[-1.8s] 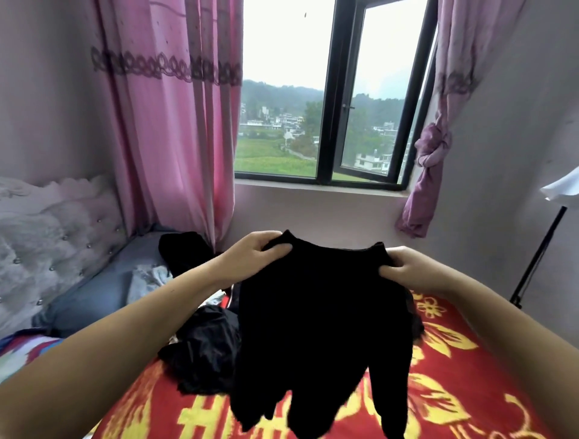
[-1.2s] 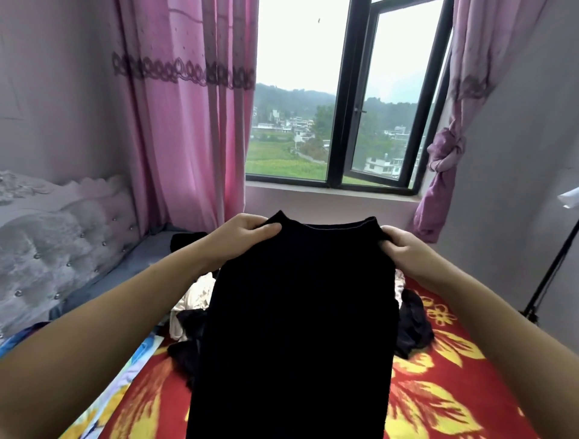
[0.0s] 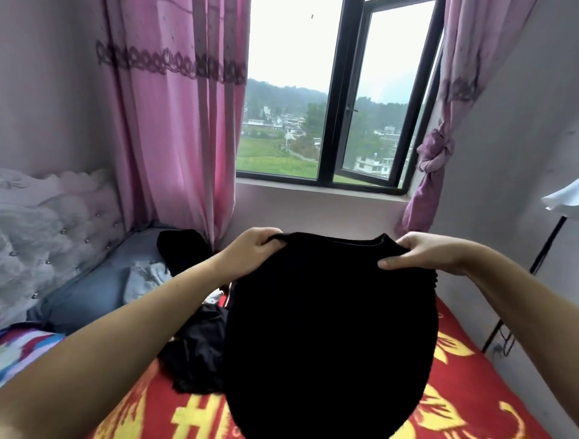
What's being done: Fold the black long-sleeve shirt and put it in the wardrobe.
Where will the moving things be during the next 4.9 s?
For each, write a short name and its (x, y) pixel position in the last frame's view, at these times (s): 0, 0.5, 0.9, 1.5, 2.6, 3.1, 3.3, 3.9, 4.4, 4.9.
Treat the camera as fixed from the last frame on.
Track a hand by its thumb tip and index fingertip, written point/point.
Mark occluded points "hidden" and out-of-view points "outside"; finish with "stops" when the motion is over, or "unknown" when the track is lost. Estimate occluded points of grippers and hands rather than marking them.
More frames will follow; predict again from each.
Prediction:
black long-sleeve shirt: (330, 330) (318, 344) (316, 340) (303, 353) (328, 363) outside outside outside outside outside
left hand: (285, 241)/(287, 254) (306, 237)/(314, 249) (319, 234)/(321, 233) (341, 260)/(331, 260) (284, 334)/(291, 332) outside outside (314, 402)/(318, 401) (350, 399)/(350, 392) outside
right hand: (381, 269)/(383, 275) (334, 226)/(333, 251) (325, 264)/(315, 257) (343, 322)/(334, 302) (370, 381)/(351, 350) outside outside (361, 408)/(356, 401) (389, 428)/(382, 420) outside

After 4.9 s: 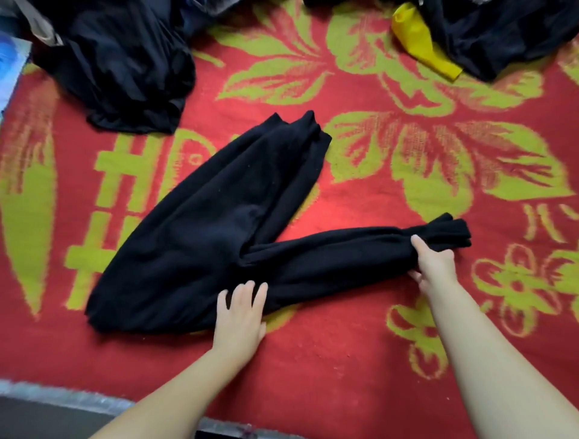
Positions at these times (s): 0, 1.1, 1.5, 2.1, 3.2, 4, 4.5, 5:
black long-sleeve shirt: (226, 235) (217, 233) (222, 237) (221, 241) (235, 220) (263, 230) (265, 221) (261, 236)
left hand: (257, 345)/(258, 299) (275, 262)/(272, 226) (274, 294)/(273, 262) (222, 356)/(242, 318) (146, 294)/(149, 291) (195, 253)/(209, 258) (242, 310)/(263, 256) (198, 303)/(251, 280)
right hand: (414, 236)/(430, 244) (330, 156)/(343, 146) (344, 186)/(348, 165) (391, 257)/(393, 258) (196, 305)/(177, 284) (309, 281)/(305, 266) (277, 328)/(261, 272) (285, 306)/(258, 270)

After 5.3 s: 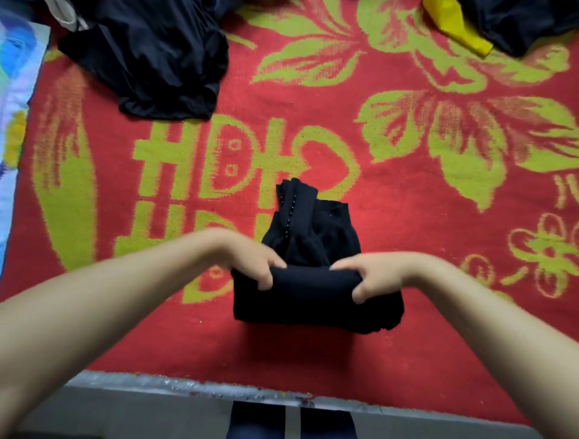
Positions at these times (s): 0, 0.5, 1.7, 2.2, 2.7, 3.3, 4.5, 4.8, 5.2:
black long-sleeve shirt: (315, 276) (321, 222) (318, 218) (308, 188) hidden hidden outside outside outside
left hand: (259, 285)/(282, 293) (324, 233)/(322, 205) (283, 254)/(311, 215) (270, 200)/(283, 162) outside unknown
right hand: (354, 297)/(328, 282) (328, 228)/(337, 200) (339, 260)/(323, 217) (337, 208)/(315, 160) outside unknown

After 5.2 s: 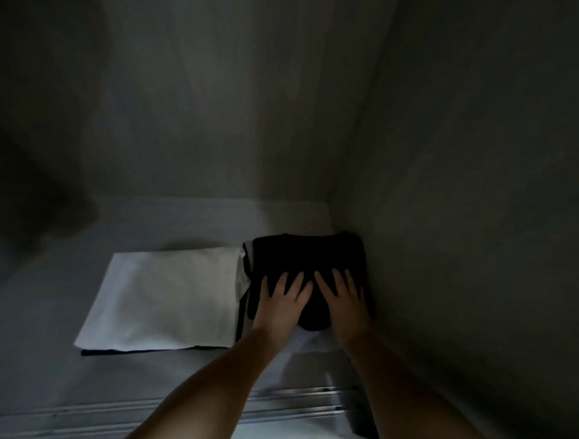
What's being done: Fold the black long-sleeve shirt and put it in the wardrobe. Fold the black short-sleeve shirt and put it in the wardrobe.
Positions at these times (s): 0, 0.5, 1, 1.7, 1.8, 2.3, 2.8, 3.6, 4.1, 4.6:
black long-sleeve shirt: (309, 276) (319, 264) (319, 264) (319, 264) (319, 264) hidden hidden hidden hidden hidden
left hand: (291, 304)/(306, 273) (288, 351)/(308, 299) (230, 181)/(247, 152) unknown
right hand: (323, 302)/(317, 268) (311, 343)/(318, 287) (422, 210)/(379, 200) unknown

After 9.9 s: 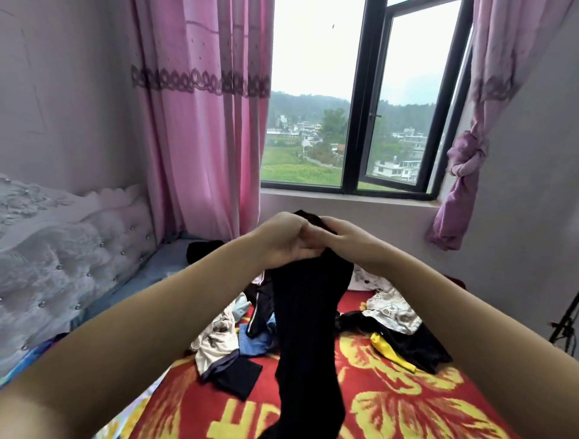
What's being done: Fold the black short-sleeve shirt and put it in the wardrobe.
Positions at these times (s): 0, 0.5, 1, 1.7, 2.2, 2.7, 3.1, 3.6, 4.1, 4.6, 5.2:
black short-sleeve shirt: (308, 330) (319, 335) (302, 324) (304, 293) (283, 319) (298, 276) outside outside outside outside outside
left hand: (310, 233)/(327, 229) (321, 227)/(317, 235) (329, 222)/(323, 228) (295, 189)/(294, 195) (269, 217)/(267, 222) (266, 227)/(269, 226) outside outside outside outside outside
right hand: (306, 227)/(299, 234) (340, 241)/(314, 228) (361, 303)/(360, 308) (383, 258)/(372, 271) (393, 324)/(390, 330) (398, 277)/(383, 267) outside outside outside outside outside

